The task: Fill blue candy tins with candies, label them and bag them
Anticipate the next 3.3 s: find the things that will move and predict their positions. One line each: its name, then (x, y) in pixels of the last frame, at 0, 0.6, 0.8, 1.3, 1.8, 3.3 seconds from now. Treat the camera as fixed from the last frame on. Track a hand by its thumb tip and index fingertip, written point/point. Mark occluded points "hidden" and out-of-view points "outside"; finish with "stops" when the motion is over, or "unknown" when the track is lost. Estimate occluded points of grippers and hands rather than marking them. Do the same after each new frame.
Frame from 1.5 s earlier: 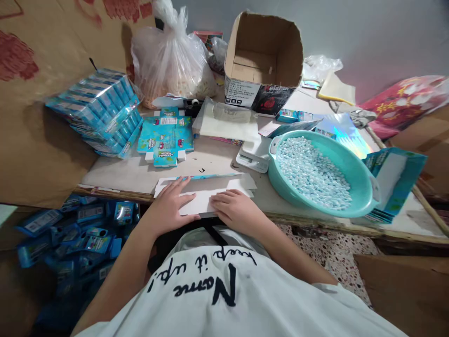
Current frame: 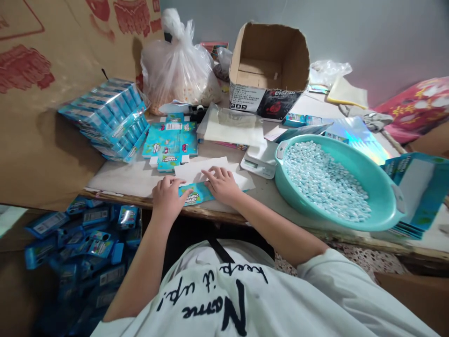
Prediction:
left hand: (189, 189)/(185, 183) (202, 187)/(194, 195) (200, 188)/(193, 197) (200, 190)/(191, 197) (200, 190)/(194, 193) (199, 193)/(197, 182)
right hand: (206, 182)/(203, 171) (206, 183)/(203, 170) (206, 183)/(203, 171) (206, 185)/(203, 172) (206, 185)/(204, 174) (209, 182)/(206, 184)

